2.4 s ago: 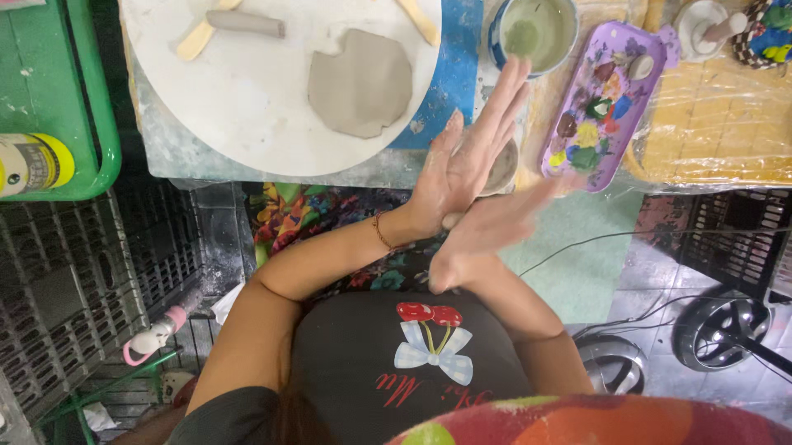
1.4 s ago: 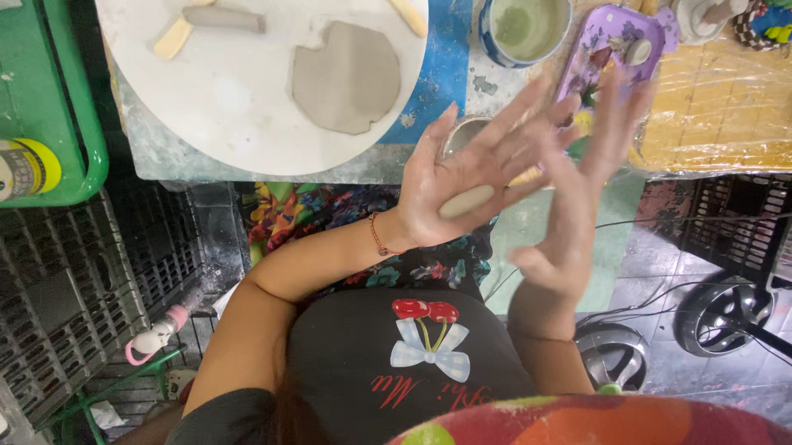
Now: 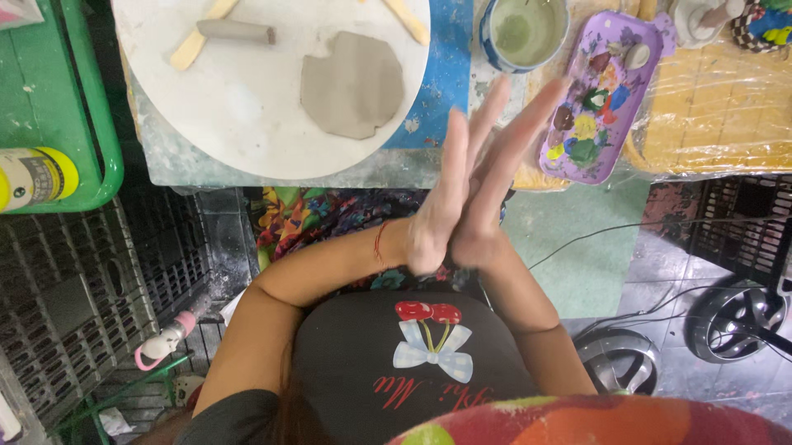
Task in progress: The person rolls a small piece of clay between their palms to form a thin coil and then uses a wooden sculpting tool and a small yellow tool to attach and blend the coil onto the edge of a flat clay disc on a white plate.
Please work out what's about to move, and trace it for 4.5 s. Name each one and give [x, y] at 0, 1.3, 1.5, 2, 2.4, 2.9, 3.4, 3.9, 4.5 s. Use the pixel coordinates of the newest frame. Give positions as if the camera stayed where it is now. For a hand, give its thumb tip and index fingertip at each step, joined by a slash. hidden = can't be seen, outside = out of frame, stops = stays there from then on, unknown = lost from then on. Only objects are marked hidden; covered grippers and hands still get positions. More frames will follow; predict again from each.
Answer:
thin grey clay coil: hidden hidden [462, 234] [459, 215] [457, 201] [455, 186] hidden hidden hidden
left hand: [454, 207]/[502, 82] [448, 273]/[505, 166] [418, 231]/[475, 101] [422, 145]/[463, 52] [421, 133]/[499, 76] [437, 130]/[474, 66] [367, 147]/[443, 50] [386, 85]/[497, 48] [443, 111]/[483, 52]
right hand: [425, 200]/[509, 106] [433, 191]/[454, 136] [424, 187]/[442, 139] [413, 193]/[420, 161] [421, 182]/[423, 164] [435, 161]/[456, 132] [380, 200]/[447, 103] [384, 185]/[420, 111] [399, 229]/[425, 184]

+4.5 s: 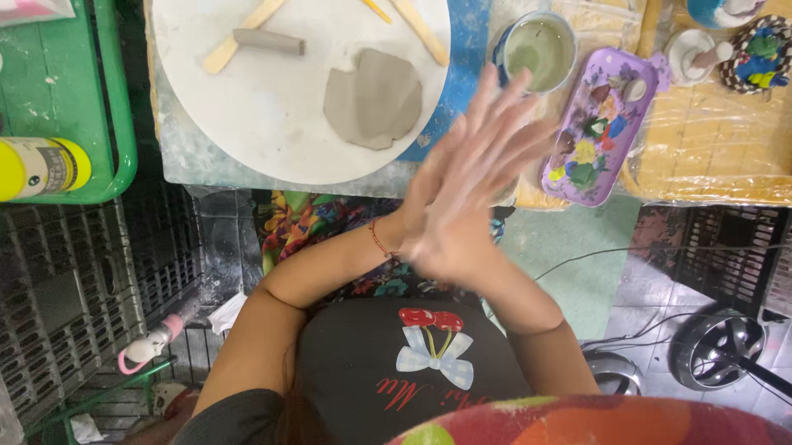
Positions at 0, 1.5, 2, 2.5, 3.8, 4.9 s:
thin grey clay coil: hidden [487, 196] [518, 190] hidden hidden [487, 224]
left hand: [457, 118]/[493, 67] [433, 94]/[534, 71] [489, 167]/[564, 133] [448, 160]/[468, 82] [563, 253]/[621, 110] [498, 168]/[488, 69]
right hand: [406, 232]/[432, 190] [490, 215]/[520, 186] [619, 173]/[640, 93] [517, 165]/[508, 84] [478, 177]/[510, 73] [502, 185]/[554, 100]

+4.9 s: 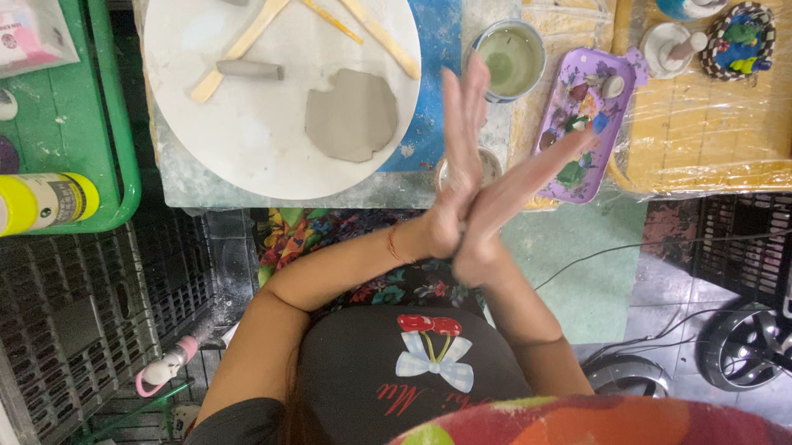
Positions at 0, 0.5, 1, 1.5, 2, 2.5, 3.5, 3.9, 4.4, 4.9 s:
thin grey clay coil: [462, 227] [451, 218] [441, 209] [446, 173] [495, 176] [464, 171] hidden hidden hidden hidden
left hand: [465, 173]/[453, 82] [461, 163]/[434, 72] [434, 141]/[453, 58] [405, 89]/[479, 51] [407, 89]/[461, 53] [464, 118]/[512, 89] [443, 121]/[464, 45] [454, 121]/[458, 42] [472, 146]/[470, 56] [460, 153]/[437, 65]
right hand: [471, 189]/[517, 107] [467, 181]/[480, 108] [450, 209]/[538, 139] [540, 214]/[563, 157] [523, 195]/[554, 190] [452, 181]/[467, 159] [495, 137]/[565, 100] [527, 166]/[574, 124] [548, 224]/[586, 124] [515, 216]/[565, 130]

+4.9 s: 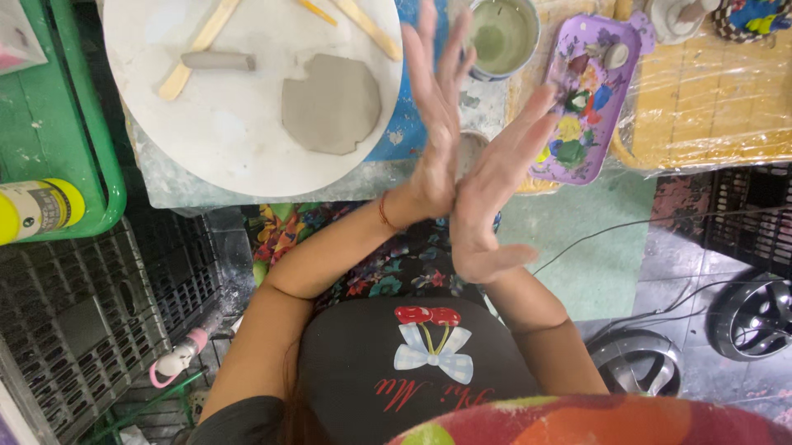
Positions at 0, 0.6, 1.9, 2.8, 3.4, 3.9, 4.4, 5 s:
thin grey clay coil: hidden hidden [463, 164] [505, 154] [526, 164] [509, 174] [497, 175] [494, 179]
left hand: [441, 140]/[411, 41] [454, 157]/[414, 55] [451, 106]/[481, 67] [416, 74]/[452, 103] [508, 172]/[525, 163] [500, 184]/[510, 168] [495, 189]/[502, 166] [489, 192]/[500, 171]
right hand: [504, 207]/[557, 107] [525, 196]/[562, 102] [642, 200]/[642, 72] [522, 165]/[548, 153] [529, 172]/[547, 152] [504, 193]/[529, 164] [496, 189]/[517, 169] [502, 194]/[530, 177]

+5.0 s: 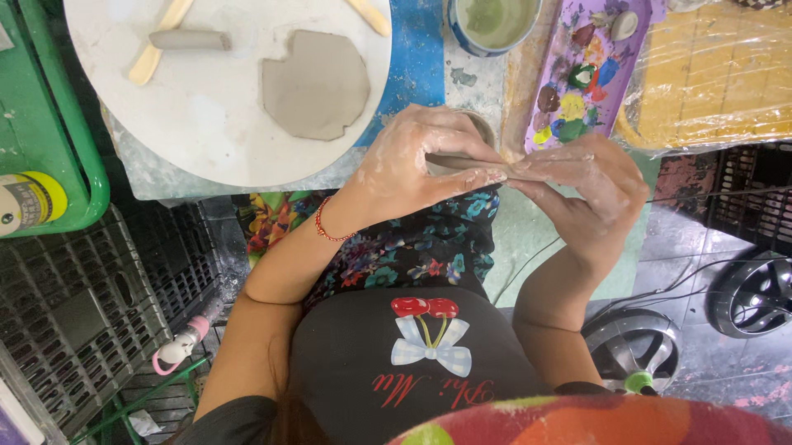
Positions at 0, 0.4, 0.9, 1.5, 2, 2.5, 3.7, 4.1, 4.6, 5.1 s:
thin grey clay coil: [495, 168] [498, 177] [517, 181] [458, 156] hidden hidden hidden hidden hidden [469, 144]
left hand: [490, 182]/[502, 160] [490, 193]/[494, 172] [503, 182]/[535, 122] [452, 98]/[520, 93] [447, 120]/[456, 10] [455, 148]/[442, 23] [444, 125]/[436, 5] [439, 116]/outside [427, 95]/outside [446, 116]/[468, 15]
right hand: [503, 184]/[534, 166] [500, 192]/[532, 173] [504, 200]/[530, 173] [525, 168]/[537, 105] [481, 208]/[522, 89] [483, 179]/[534, 69] [509, 140]/[581, 46] [489, 117]/[541, 62] [452, 111]/[535, 60] [457, 109]/[538, 49]

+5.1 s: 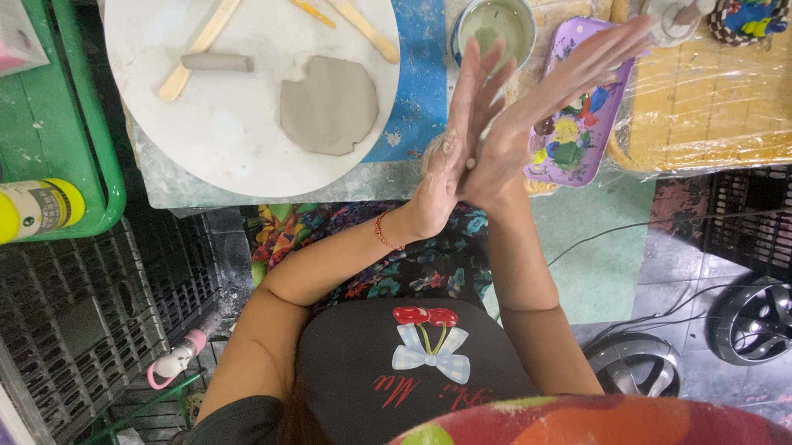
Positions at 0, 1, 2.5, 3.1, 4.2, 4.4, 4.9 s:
thin grey clay coil: [470, 163] [457, 143] hidden hidden hidden hidden [456, 133]
left hand: [450, 137]/[470, 50] [447, 105]/[481, 59] [479, 151]/[509, 74] [534, 185]/[582, 75] [508, 173]/[523, 113] [486, 144]/[501, 78] [404, 98]/[454, 39]
right hand: [460, 131]/[534, 79] [513, 136]/[532, 78] [464, 151]/[525, 98] [474, 138]/[537, 74] [629, 120]/[660, 33] [580, 135]/[557, 63] [464, 159]/[480, 149]

